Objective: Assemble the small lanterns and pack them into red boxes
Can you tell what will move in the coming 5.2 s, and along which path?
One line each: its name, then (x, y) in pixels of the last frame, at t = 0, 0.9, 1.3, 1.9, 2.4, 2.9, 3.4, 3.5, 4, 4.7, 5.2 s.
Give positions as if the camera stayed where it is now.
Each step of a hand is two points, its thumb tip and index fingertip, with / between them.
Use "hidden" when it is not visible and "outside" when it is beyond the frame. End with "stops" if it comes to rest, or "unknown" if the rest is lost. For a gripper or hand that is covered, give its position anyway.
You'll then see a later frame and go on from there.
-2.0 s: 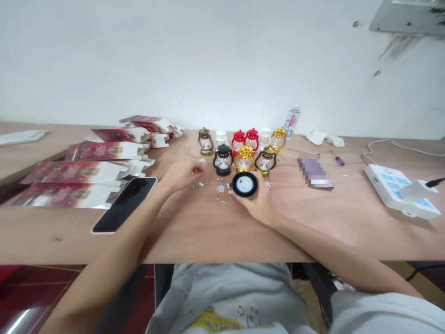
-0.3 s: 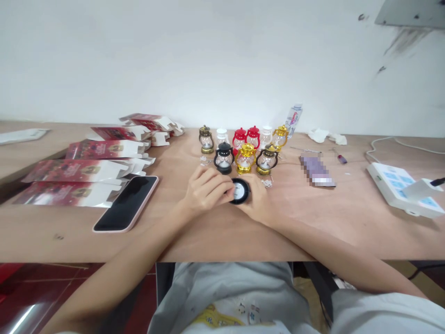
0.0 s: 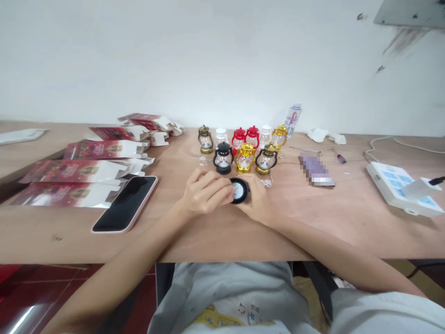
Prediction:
black mini lantern: (239, 191) (237, 189) (235, 191) (241, 183) (245, 172) (240, 176) (238, 178) stops
left hand: (235, 189)/(231, 191) (233, 186)/(234, 186) (232, 185)/(231, 186) (202, 184)/(200, 187) (204, 176)/(204, 178) (214, 162)/(212, 166) (215, 163)/(211, 167) (215, 163)/(212, 168) (216, 164)/(209, 169) (216, 166)/(210, 170) (217, 169)/(211, 172)
right hand: (230, 198)/(234, 181) (233, 195)/(235, 178) (233, 196)/(234, 181) (239, 184)/(248, 165) (256, 169)/(257, 162) (252, 167)/(253, 172) (247, 170)/(243, 174) (247, 170)/(243, 173) (247, 170)/(241, 172) (246, 169)/(241, 175) (246, 171)/(246, 176)

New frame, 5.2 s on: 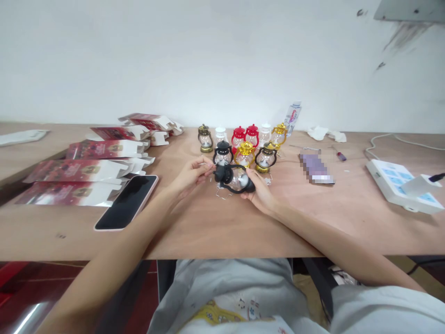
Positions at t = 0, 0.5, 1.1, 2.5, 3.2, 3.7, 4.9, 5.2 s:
black mini lantern: (236, 178) (236, 177) (239, 169) (260, 191) (254, 200) (248, 184) (237, 202) (237, 202)
red cardboard lantern box: (74, 171) (74, 171) (74, 171) hidden (215, 157) (207, 156) (205, 154) (201, 153)
thin wire lantern handle: (216, 171) (212, 170) (230, 175) (263, 193) (257, 205) (252, 190) (238, 210) (238, 210)
left hand: (216, 168)/(210, 170) (214, 162)/(209, 167) (226, 176)/(229, 175) unknown
right hand: (245, 170)/(245, 174) (246, 171)/(250, 171) (236, 181)/(245, 164) (258, 200)/(261, 180) (249, 216)/(242, 178) (241, 203)/(240, 169) (223, 158)/(218, 162) (216, 154)/(218, 157)

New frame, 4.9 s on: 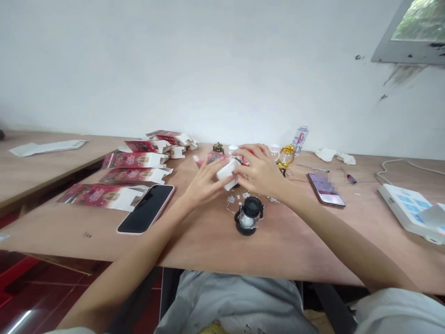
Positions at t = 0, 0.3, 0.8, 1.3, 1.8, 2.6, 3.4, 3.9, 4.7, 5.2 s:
red cardboard lantern box: (222, 169) (218, 168) (214, 161) (217, 160) (218, 163) (211, 177) (212, 180) (214, 180) (216, 177) (209, 151)
left hand: (224, 183)/(236, 177) (222, 182)/(233, 176) (218, 177)/(227, 173) (217, 176)/(226, 169) (217, 176)/(221, 168) (218, 181)/(215, 167) (225, 185)/(217, 174) (225, 185)/(218, 170) (229, 191)/(214, 165) (216, 169)/(192, 137)
right hand: (237, 173)/(233, 176) (232, 169)/(232, 172) (232, 168)/(232, 171) (234, 165)/(226, 160) (238, 167)/(224, 157) (225, 169)/(219, 168) (221, 178)/(224, 170) (227, 178)/(230, 171) (220, 177)/(217, 165) (226, 181)/(215, 180)

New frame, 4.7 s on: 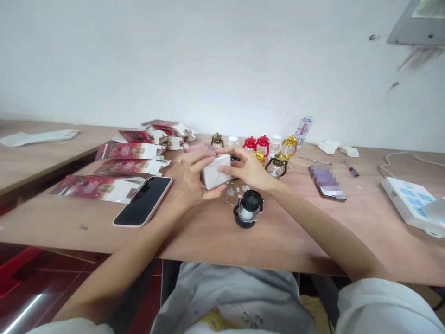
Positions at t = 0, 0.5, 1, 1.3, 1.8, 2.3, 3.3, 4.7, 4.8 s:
black mini lantern: (248, 209) (248, 209) (248, 209) (248, 209) (248, 209) (240, 194) (238, 152) hidden hidden
red cardboard lantern box: (213, 169) (205, 140) (213, 150) (212, 149) (219, 149) (220, 155) (229, 170) (242, 183) (243, 183)
thin wire lantern handle: (249, 217) (249, 217) (249, 217) (249, 217) (249, 217) (244, 197) hidden hidden hidden
left hand: (228, 184)/(212, 157) (214, 161)/(187, 126) (227, 175)/(210, 146) (224, 174)/(200, 149) (221, 173)/(206, 149) (220, 172)/(215, 150) (228, 185)/(223, 148) (236, 197)/(237, 164) (236, 198)/(239, 168)
right hand: (218, 169)/(215, 156) (225, 173)/(213, 172) (238, 156)/(219, 144) (238, 157)/(220, 132) (239, 162)/(236, 152) (250, 188)/(237, 180) (237, 152)/(232, 141) (249, 161)/(241, 126) (245, 167)/(234, 135)

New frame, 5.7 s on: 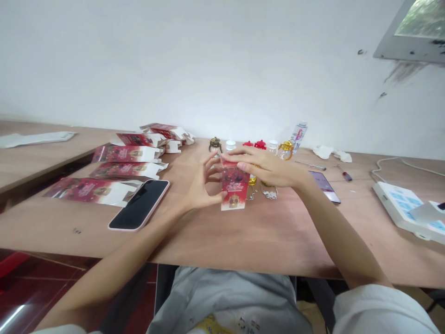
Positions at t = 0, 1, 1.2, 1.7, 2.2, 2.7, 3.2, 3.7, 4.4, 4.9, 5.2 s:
black mini lantern: (231, 171) (231, 171) (231, 171) (231, 171) (225, 168) (260, 194) (261, 191) (255, 192) (248, 195) stops
red cardboard lantern box: (234, 184) (211, 126) (211, 134) (212, 131) stops
left hand: (230, 195)/(219, 152) (218, 190)/(216, 186) (219, 191)/(217, 188) (217, 188)/(218, 186) (218, 184)/(218, 184) (226, 196)/(227, 192) (223, 185)/(225, 182) (225, 173)/(224, 175) (240, 192)/(249, 194) (239, 193)/(245, 192) (239, 194)/(245, 192)
right hand: (238, 167)/(220, 158) (207, 132)/(209, 115) (206, 137)/(209, 123) (209, 134)/(202, 122) (228, 167)/(223, 164) (243, 201)/(254, 187) (246, 198)/(258, 182) (244, 200)/(254, 184) (248, 199)/(249, 185) stops

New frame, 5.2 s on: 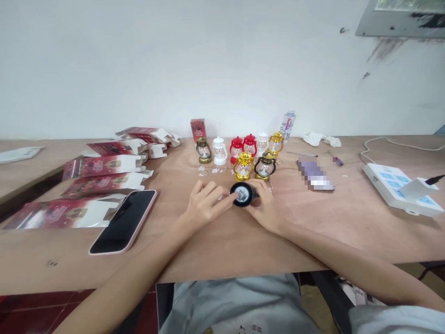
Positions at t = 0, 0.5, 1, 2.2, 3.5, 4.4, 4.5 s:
black mini lantern: (242, 194) (243, 193) (248, 185) (243, 193) (245, 188) (242, 194) (242, 194)
left hand: (232, 197)/(238, 195) (226, 192)/(236, 189) (224, 186)/(224, 186) (232, 196)/(239, 193) (232, 200)/(229, 200) (234, 195)/(237, 193) (234, 195)/(237, 193)

